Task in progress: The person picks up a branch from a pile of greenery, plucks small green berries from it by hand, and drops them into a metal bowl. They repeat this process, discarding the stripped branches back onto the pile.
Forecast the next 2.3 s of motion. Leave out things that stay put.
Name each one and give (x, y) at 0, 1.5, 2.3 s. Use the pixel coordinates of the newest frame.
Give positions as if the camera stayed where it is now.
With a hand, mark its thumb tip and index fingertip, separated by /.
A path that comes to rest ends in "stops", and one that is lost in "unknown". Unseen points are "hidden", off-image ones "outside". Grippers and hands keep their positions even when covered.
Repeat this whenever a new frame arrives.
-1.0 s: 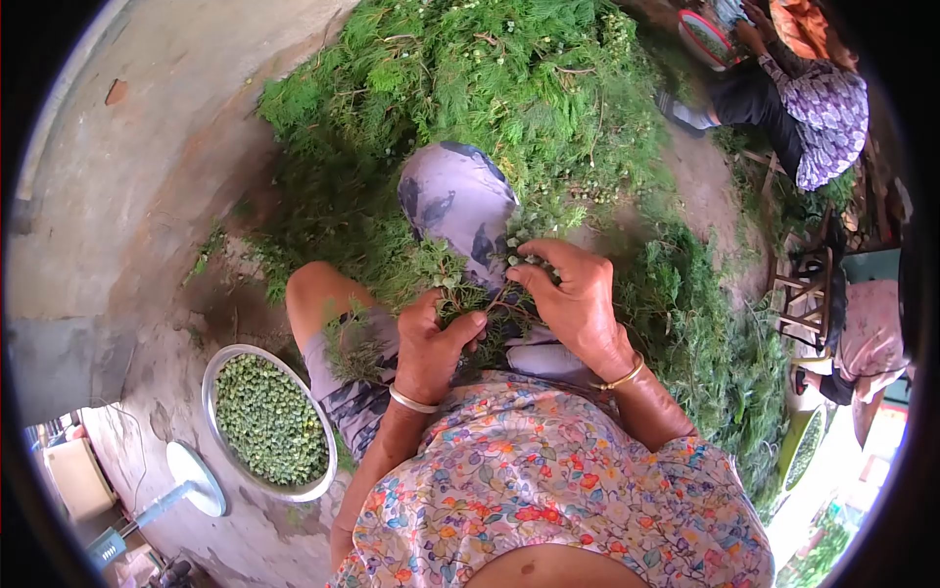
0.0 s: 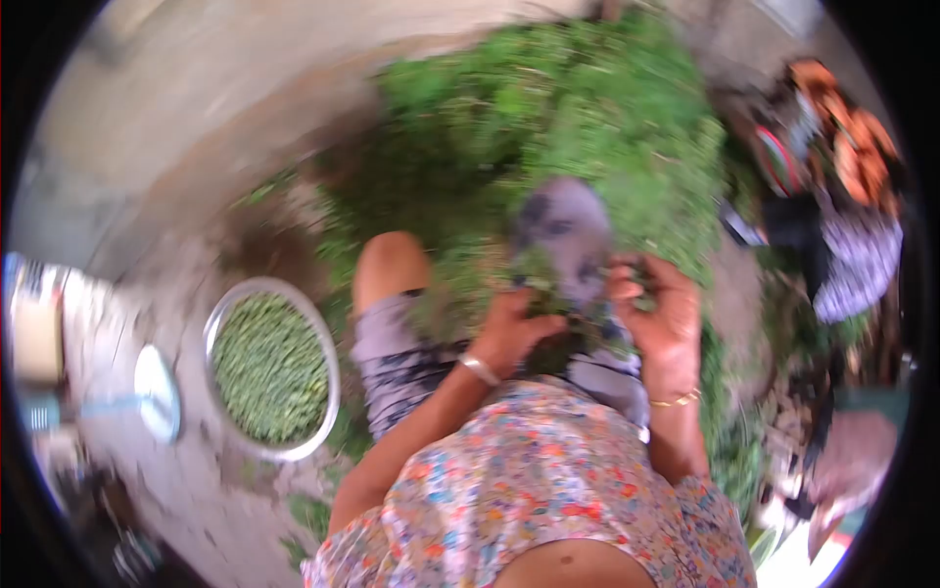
green cypress branch with berries: (549, 306) (576, 296) (582, 299)
left hand: (563, 321)/(557, 316) (544, 326)/(533, 317) (562, 332)/(547, 317)
right hand: (649, 257)/(627, 254) (634, 312)/(644, 295) (639, 293)/(646, 279)

